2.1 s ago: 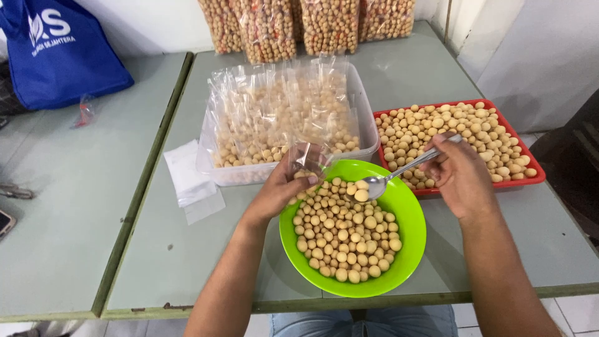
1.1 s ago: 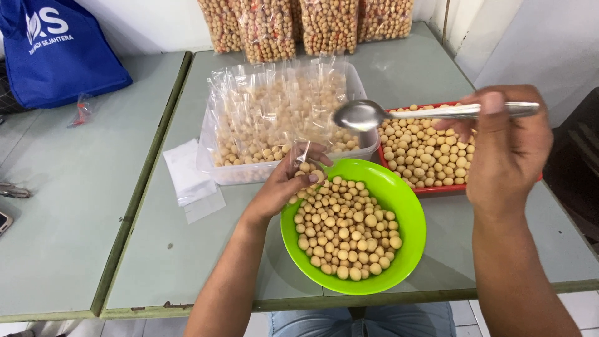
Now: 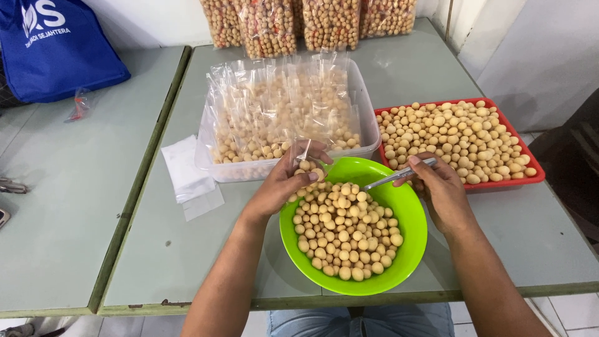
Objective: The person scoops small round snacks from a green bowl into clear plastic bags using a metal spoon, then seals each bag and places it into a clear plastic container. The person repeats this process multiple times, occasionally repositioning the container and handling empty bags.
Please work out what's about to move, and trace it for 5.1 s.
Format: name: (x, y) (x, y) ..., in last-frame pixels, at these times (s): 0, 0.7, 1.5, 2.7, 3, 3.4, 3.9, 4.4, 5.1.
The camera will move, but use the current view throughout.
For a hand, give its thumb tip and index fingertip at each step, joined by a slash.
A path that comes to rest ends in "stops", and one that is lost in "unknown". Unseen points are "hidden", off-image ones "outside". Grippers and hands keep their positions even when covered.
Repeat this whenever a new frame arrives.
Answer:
metal spoon: (386, 180) (393, 180) (422, 114) (375, 174) (374, 174) (380, 171) (381, 167) (384, 168) (406, 110)
left hand: (316, 178)/(323, 144) (316, 177)/(323, 143) (317, 175)/(325, 150) (315, 179)/(324, 145) (315, 178)/(325, 145) (316, 180)/(326, 146) (316, 180)/(326, 146) (314, 177)/(322, 146) (317, 177)/(325, 159)
right hand: (416, 159)/(407, 165) (426, 162)/(417, 166) (476, 88)/(478, 96) (379, 155)/(373, 167) (388, 155)/(381, 161) (409, 146)/(402, 151) (414, 140)/(409, 146) (413, 143)/(411, 145) (454, 79)/(454, 89)

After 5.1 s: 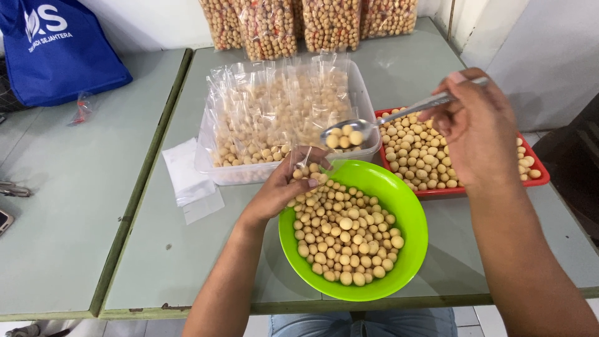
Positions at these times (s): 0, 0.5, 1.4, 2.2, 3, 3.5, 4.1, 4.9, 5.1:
metal spoon: (402, 113) (394, 116) (394, 168) stops
small clear plastic snack bag: (309, 173) (304, 172) (324, 191) (344, 184) (343, 191) (344, 196) (350, 225) (337, 205) (339, 210)
left hand: (315, 180)/(323, 162) (306, 174)/(316, 153) (320, 178)/(325, 182) (349, 203)/(343, 162) (346, 196)/(343, 172) (341, 191)/(341, 181) (352, 214)/(353, 211) (335, 184)/(336, 183) (341, 194)/(343, 192)
right hand: (452, 81)/(453, 91) (452, 96)/(444, 103) (382, 148)/(386, 139) (351, 209)/(344, 189) (355, 206)/(337, 182) (357, 194)/(333, 186) (358, 188)/(380, 222) (356, 192)/(341, 191) (356, 202)/(345, 199)

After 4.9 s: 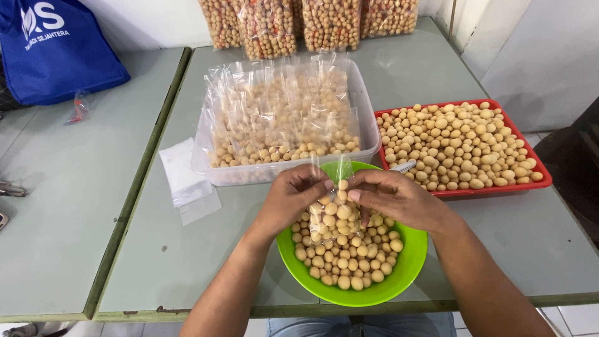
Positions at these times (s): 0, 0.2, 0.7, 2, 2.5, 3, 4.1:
small clear plastic snack bag: (334, 208) (336, 213) (345, 225) (333, 206) (338, 208) (340, 207) (343, 206)
left hand: (332, 186)/(333, 185) (338, 197)/(341, 194) (345, 210)/(350, 206) (331, 177)/(331, 178) (339, 183)/(339, 182) (344, 197)/(343, 180) (341, 199)/(342, 174)
right hand: (354, 194)/(338, 194) (354, 205)/(342, 201) (353, 200)/(347, 213) (346, 207)/(335, 200) (352, 212)/(343, 202) (353, 214)/(338, 203) (354, 205)/(339, 195)

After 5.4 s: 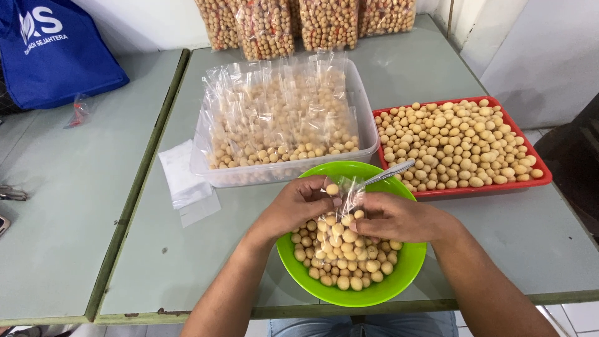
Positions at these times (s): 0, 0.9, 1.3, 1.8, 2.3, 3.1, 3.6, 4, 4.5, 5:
small clear plastic snack bag: (341, 227) (336, 189) (340, 188) (343, 205) (346, 218) (339, 206) (338, 204) (343, 217) (349, 229) (341, 196)
left hand: (344, 202)/(344, 198) (324, 170)/(331, 168) (329, 175)/(331, 164) (338, 188)/(341, 178) (341, 205)/(345, 195) (332, 192)/(333, 183) (332, 193)/(332, 185) (342, 207)/(348, 200) (347, 220)/(358, 210) (327, 184)/(331, 173)
right hand: (350, 225)/(345, 227) (359, 174)/(339, 168) (361, 167)/(343, 161) (351, 197)/(343, 184) (351, 198)/(343, 199) (352, 198)/(351, 188) (347, 197)/(350, 191) (348, 205)/(343, 202) (347, 190)/(355, 220) (356, 183)/(344, 171)

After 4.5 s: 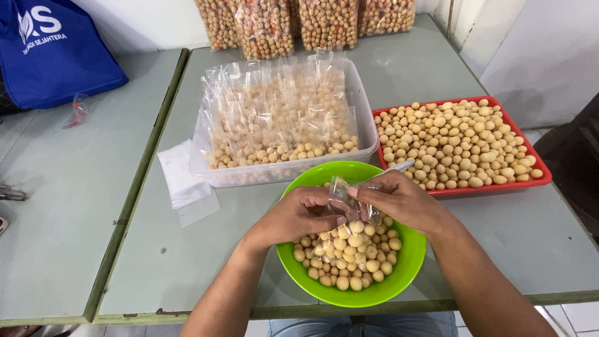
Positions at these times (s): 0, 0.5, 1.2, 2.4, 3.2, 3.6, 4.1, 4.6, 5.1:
small clear plastic snack bag: (348, 229) (340, 196) (335, 186) (339, 196) (338, 199) (336, 194) (334, 190) (335, 194) (345, 203)
left hand: (346, 220)/(357, 209) (327, 184)/(330, 173) (330, 181)/(328, 167) (326, 177)/(332, 165) (321, 204)/(329, 199) (332, 205)/(328, 195) (328, 209)/(323, 173) (328, 201)/(329, 170) (330, 219)/(335, 180)
right hand: (347, 190)/(355, 220) (355, 183)/(344, 171) (352, 189)/(343, 167) (358, 177)/(348, 169) (369, 179)/(356, 184) (356, 196)/(358, 185) (354, 204)/(355, 190) (355, 213)/(345, 166) (369, 175)/(360, 166)

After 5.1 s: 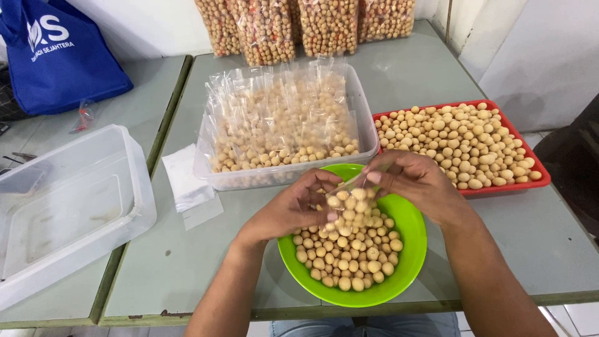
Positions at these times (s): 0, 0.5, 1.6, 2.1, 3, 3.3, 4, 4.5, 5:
small clear plastic snack bag: (348, 204) (366, 122) (366, 111) (360, 134) (358, 138) (358, 138) hidden hidden hidden
clear plastic container of filled snack bags: (285, 126) (285, 126) (285, 126) (285, 126) (285, 126) (287, 128) (253, 123) (234, 118) (230, 118)
left hand: (334, 220)/(338, 181) (295, 164)/(300, 157) (291, 162)/(294, 157) (289, 163)/(293, 156) (205, 146)/(198, 139) (242, 154)/(242, 150) (231, 243)/(229, 235) (138, 237)/(97, 224) (133, 227)/(121, 228)
right hand: (371, 176)/(362, 168) (386, 101)/(381, 92) (362, 106)/(376, 105) (361, 125)/(370, 137) (380, 114)/(385, 114) (365, 115)/(375, 120) (328, 130)/(336, 121) (314, 130)/(314, 125) (296, 145)/(303, 133)

